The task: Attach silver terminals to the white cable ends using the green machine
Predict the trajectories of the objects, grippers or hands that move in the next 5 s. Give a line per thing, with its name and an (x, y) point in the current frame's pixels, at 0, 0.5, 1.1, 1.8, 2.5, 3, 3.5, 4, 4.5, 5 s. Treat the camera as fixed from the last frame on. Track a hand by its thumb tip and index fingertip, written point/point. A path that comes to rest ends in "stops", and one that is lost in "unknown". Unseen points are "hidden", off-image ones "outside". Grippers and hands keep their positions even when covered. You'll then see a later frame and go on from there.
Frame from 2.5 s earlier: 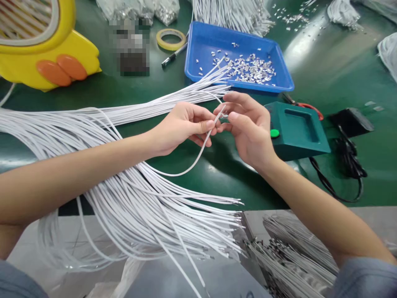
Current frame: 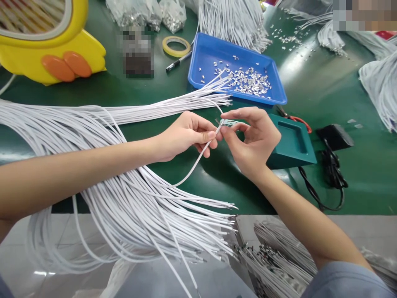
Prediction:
white cable: (190, 171) (192, 172) (193, 170) (191, 171) (189, 171) (177, 163) (186, 167) (191, 172) (186, 168) (190, 163)
left hand: (226, 138)/(219, 143) (223, 136)/(222, 139) (224, 134)/(223, 137) (226, 138)/(219, 139) (229, 139)/(217, 137) (208, 126)/(212, 131) (220, 117)/(217, 120) (225, 135)/(217, 137) (213, 127)/(216, 128) (211, 135)/(218, 123)
right hand: (221, 128)/(229, 116) (232, 120)/(238, 106) (227, 123)/(239, 120) (221, 124)/(235, 119) (221, 123)/(228, 107) (216, 131)/(224, 118) (228, 119)/(233, 100) (224, 121)/(219, 127) (228, 119)/(223, 121) (234, 134)/(239, 127)

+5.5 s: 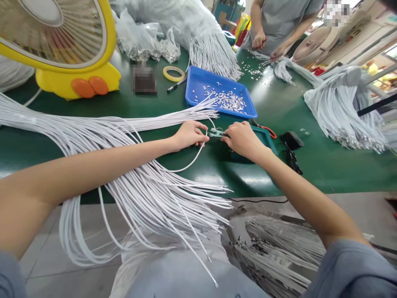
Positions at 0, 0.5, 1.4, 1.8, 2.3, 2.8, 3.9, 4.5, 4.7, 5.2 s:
white cable: (190, 164) (190, 162) (239, 194) (272, 252) (230, 189) hidden hidden hidden hidden hidden
white cable: hidden hidden hidden hidden hidden hidden (170, 149) (190, 159) (192, 159) (194, 158)
left hand: (210, 138)/(209, 131) (209, 140)/(209, 131) (251, 167)/(265, 164) (265, 254)/(268, 244) (213, 193)/(215, 196) (210, 155)/(201, 156) (246, 197)/(245, 203) (219, 129)/(215, 130) stops
right hand: (223, 137)/(228, 139) (219, 133)/(221, 132) unknown

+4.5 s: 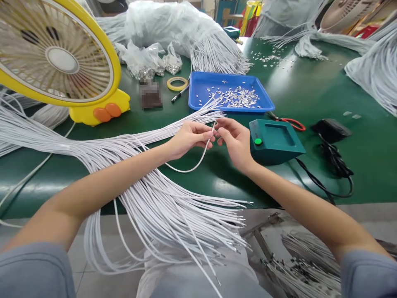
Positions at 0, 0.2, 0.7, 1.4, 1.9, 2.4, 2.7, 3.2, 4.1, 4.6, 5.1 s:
left hand: (218, 134)/(217, 135) (219, 136)/(217, 137) (219, 133)/(215, 138) (222, 135)/(215, 145) (219, 133)/(215, 141) (221, 133)/(213, 145) (220, 133)/(216, 143) (220, 137)/(215, 140) (218, 135)/(212, 138) (219, 139)/(213, 140) (220, 135)/(217, 139)
right hand: (218, 129)/(216, 122) (219, 131)/(218, 119) (213, 135)/(215, 117) (212, 131)/(214, 118) (222, 125)/(221, 115) (214, 130)/(217, 111) (221, 123)/(227, 107) (221, 126)/(221, 114) (218, 129)/(220, 117) (211, 130)/(220, 125) (222, 124)/(226, 121)

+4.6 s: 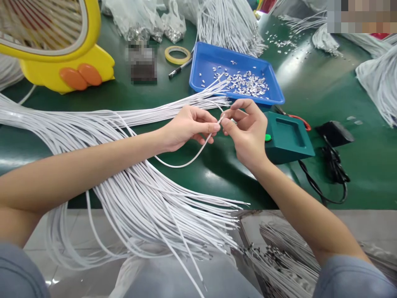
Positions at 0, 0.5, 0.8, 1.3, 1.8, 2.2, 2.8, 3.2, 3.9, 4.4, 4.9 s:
left hand: (226, 128)/(217, 129) (228, 124)/(222, 128) (232, 130)/(216, 131) (233, 135)/(211, 131) (231, 128)/(215, 129) (233, 121)/(221, 129) (229, 127)/(214, 128) (222, 125)/(218, 131) (221, 119)/(214, 126) (218, 124)/(216, 129) (216, 131)/(219, 128)
right hand: (218, 116)/(230, 111) (234, 109)/(239, 106) (230, 112)/(235, 109) (219, 118)/(233, 112) (226, 121)/(230, 112) (228, 116)/(227, 100) (218, 118)/(224, 103) (219, 119)/(230, 108) (226, 114)/(222, 100) (221, 119)/(222, 124) (243, 112)/(240, 109)

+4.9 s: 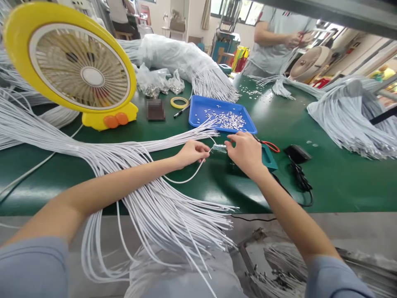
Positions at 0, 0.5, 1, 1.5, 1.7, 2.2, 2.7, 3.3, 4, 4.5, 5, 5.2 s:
white cable: (191, 178) (191, 176) (190, 178) (189, 178) (189, 178) (221, 196) (218, 195) hidden hidden hidden hidden hidden
white cable: hidden hidden hidden hidden hidden hidden hidden hidden (194, 108) (167, 156) (194, 169) (193, 170)
left hand: (209, 155)/(211, 152) (207, 154)/(209, 146) (208, 155)/(207, 149) (208, 156)/(207, 150) (208, 156)/(207, 150) (230, 182)/(232, 182) (238, 243)/(233, 253) (178, 134)/(180, 133) (194, 116)/(191, 122) (230, 167)/(222, 173) (216, 149)/(212, 151) (217, 152)/(210, 153)
right hand: (225, 142)/(223, 140) (222, 152)/(224, 150) (220, 155)/(222, 155) (221, 148)/(220, 150) (230, 142)/(224, 140) (221, 142)/(211, 141) (194, 169)/(186, 174) (188, 186)/(178, 193) (188, 186)/(180, 192) (207, 150)/(204, 148) (214, 143)/(215, 135) (214, 144)/(215, 133)

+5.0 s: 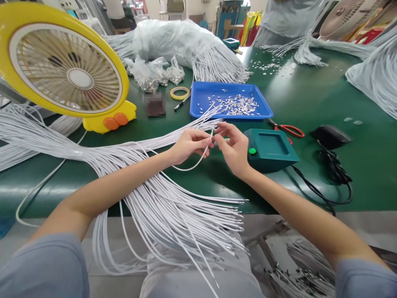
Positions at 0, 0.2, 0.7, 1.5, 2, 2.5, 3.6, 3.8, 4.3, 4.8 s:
white cable: (194, 166) (192, 167) (191, 164) (181, 165) (187, 164) (190, 161) (193, 163) stops
left hand: (216, 141)/(214, 143) (217, 145)/(211, 146) (216, 142)/(212, 150) (210, 134)/(213, 143) (213, 140)/(214, 149) (216, 148)/(209, 147) (219, 145)/(214, 150) (217, 139)/(213, 146) (219, 146)/(212, 152) (219, 148)/(213, 149)
right hand: (214, 134)/(216, 124) (215, 135)/(216, 122) (209, 139)/(209, 123) (224, 127)/(225, 116) (212, 140)/(211, 139) (224, 124)/(224, 127) (219, 129)/(221, 133) (219, 129)/(221, 128) (214, 136)/(213, 131) (217, 132)/(217, 129)

